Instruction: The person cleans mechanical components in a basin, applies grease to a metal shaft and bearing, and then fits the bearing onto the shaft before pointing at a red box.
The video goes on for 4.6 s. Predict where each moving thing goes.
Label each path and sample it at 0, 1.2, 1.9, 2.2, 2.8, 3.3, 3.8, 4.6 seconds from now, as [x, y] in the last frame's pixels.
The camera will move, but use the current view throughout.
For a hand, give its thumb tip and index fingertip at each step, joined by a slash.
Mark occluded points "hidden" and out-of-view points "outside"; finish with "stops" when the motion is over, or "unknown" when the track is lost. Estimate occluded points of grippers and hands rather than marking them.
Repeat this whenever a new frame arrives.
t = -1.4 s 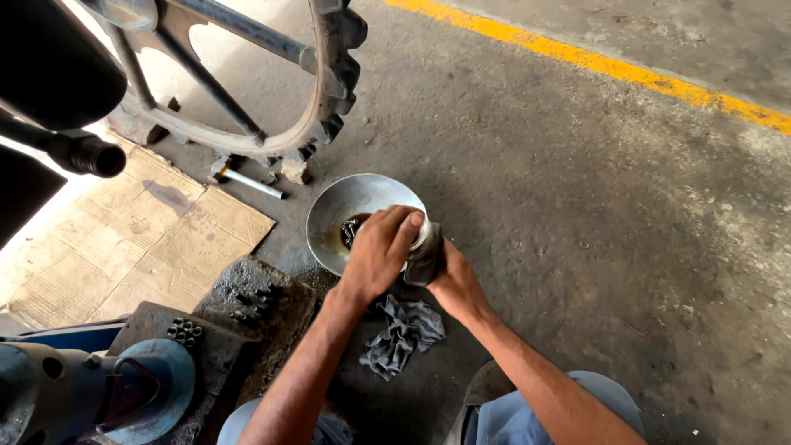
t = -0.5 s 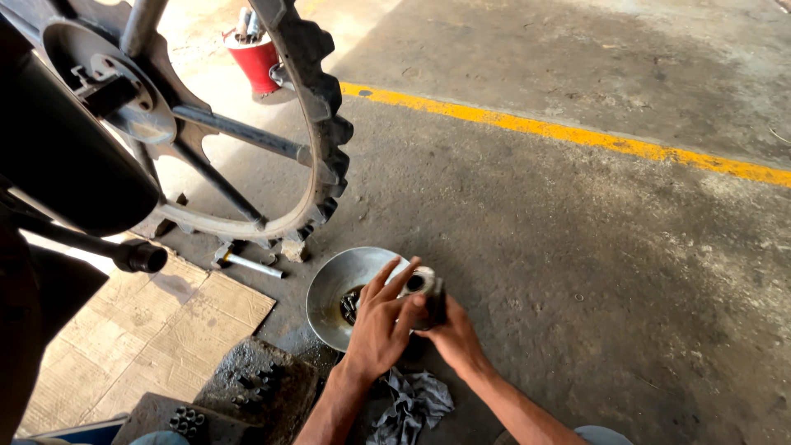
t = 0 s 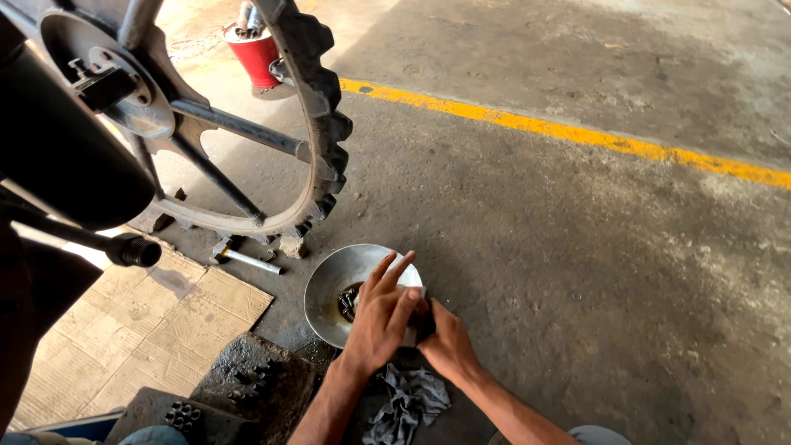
flanged metal shaft with bearing: [419, 315] [403, 330] [411, 313] [414, 316] [421, 311] [420, 311] [412, 321] [427, 299]
left hand: [409, 291]/[420, 309] [395, 295]/[407, 304] [407, 301]/[415, 314] [386, 289]/[392, 301] [389, 293]/[396, 307] [399, 305]/[409, 316] [405, 302]/[412, 311] [397, 294]/[402, 303]

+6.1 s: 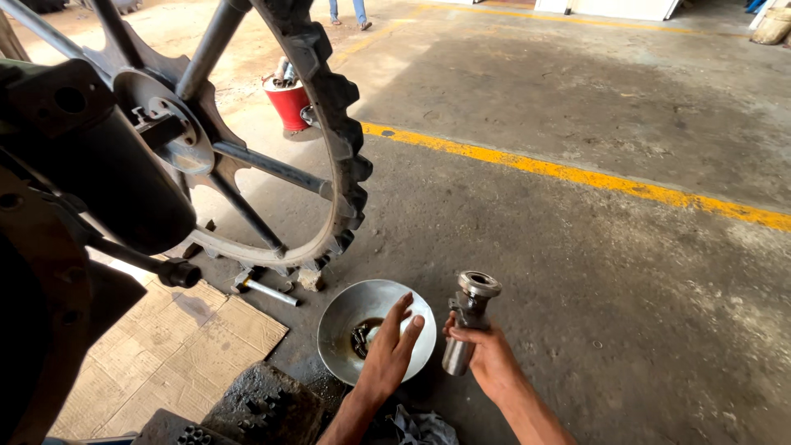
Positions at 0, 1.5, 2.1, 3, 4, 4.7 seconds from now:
flanged metal shaft with bearing: [467, 319] [426, 343] [423, 343] [426, 344] [425, 344] [409, 354]
left hand: [418, 315]/[406, 295] [445, 367]/[429, 347] [441, 362]/[430, 350] [444, 367]/[430, 342] [441, 365]/[425, 344] [414, 372]/[398, 340]
right hand: [454, 329]/[451, 314] [458, 309]/[428, 311] [468, 312]/[434, 316] [474, 313]/[449, 315] [452, 314]/[432, 313] [442, 339]/[438, 341]

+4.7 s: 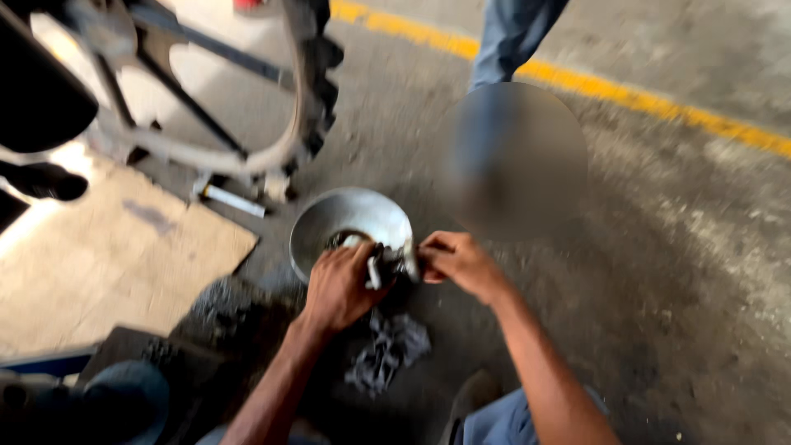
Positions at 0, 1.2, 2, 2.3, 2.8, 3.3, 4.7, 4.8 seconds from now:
right hand: [422, 250]/[417, 252] [418, 246]/[416, 251] [417, 245]/[417, 261] [418, 241]/[416, 256] [415, 241]/[413, 252] [416, 244]/[408, 246] [411, 252]/[401, 235] [412, 251]/[402, 237]

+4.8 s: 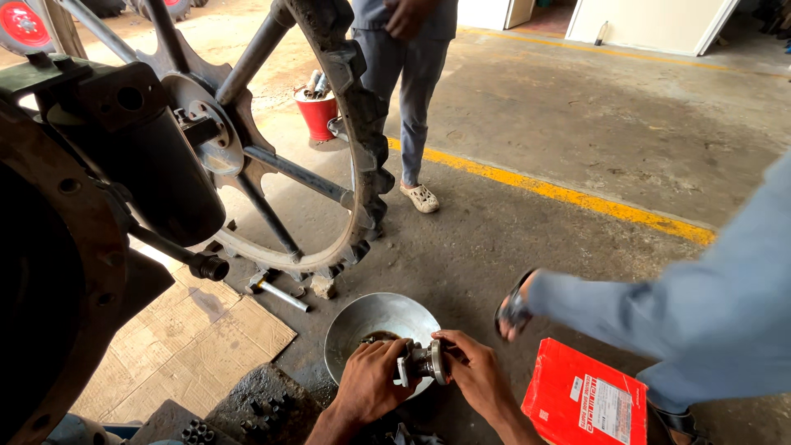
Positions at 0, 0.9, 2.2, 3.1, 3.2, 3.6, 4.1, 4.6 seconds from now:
flanged metal shaft with bearing: [417, 361] [416, 365] [415, 373] [410, 361] [403, 352] [400, 348] [412, 347] [487, 382]
left hand: [415, 382]/[407, 346] [417, 380]/[409, 352] [410, 389]/[406, 351] [413, 385]/[399, 355] [414, 376]/[400, 356] [415, 370]/[408, 353] [426, 348]/[421, 343] [502, 371]/[502, 367]
right hand: [441, 355]/[433, 340] [447, 352]/[451, 372] [438, 364]/[431, 371] [406, 354]/[429, 325] [406, 355]/[431, 323] [428, 356]/[432, 326] [735, 251]/[768, 230] outside

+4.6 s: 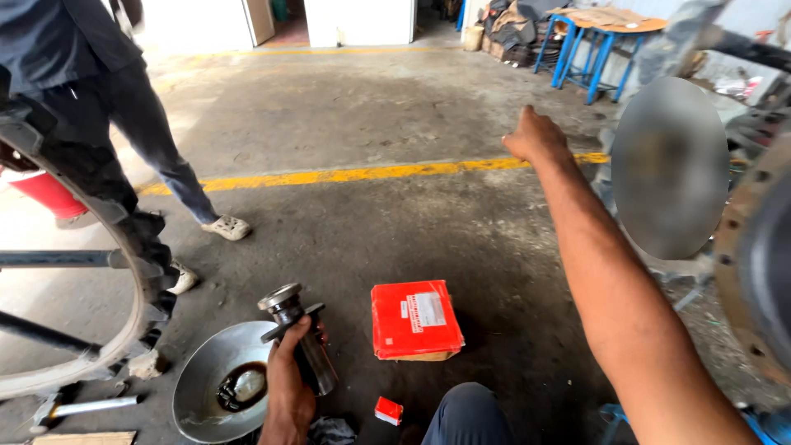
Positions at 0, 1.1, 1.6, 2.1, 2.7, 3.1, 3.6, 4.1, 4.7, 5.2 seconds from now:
flanged metal shaft with bearing: [298, 336] [308, 332] [312, 332] [306, 344] [299, 345] [302, 347] [299, 342] [304, 350] [316, 340] [323, 350]
left hand: [303, 320]/[307, 319] [302, 313]/[311, 314] [305, 314]/[316, 318] [299, 324]/[308, 330] [288, 325]/[296, 329] [297, 326]/[309, 332] [297, 322]/[310, 332] [302, 330]/[312, 337] [320, 322]/[326, 329] [333, 339]/[335, 341]
right hand: [507, 140]/[531, 107] [485, 139]/[516, 94] [474, 136]/[503, 94] [480, 137]/[511, 98] [465, 105]/[481, 83] [435, 84]/[432, 81] [405, 108]/[400, 94] [490, 110]/[485, 110] [358, 283]/[356, 283] [347, 317]/[339, 306]

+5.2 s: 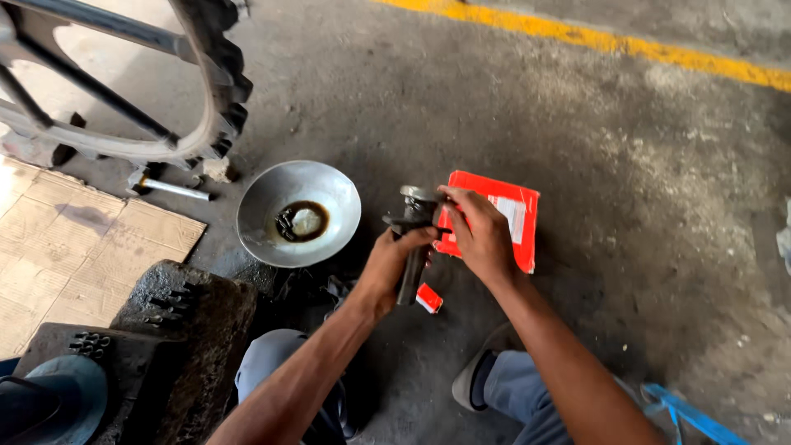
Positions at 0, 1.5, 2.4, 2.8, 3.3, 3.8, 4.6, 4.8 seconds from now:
right hand: [453, 209]/[448, 193] [469, 203]/[464, 189] [459, 204]/[458, 183] [439, 213]/[439, 198] [443, 210]/[437, 191] [471, 192]/[443, 198] [579, 131]/[541, 150] outside

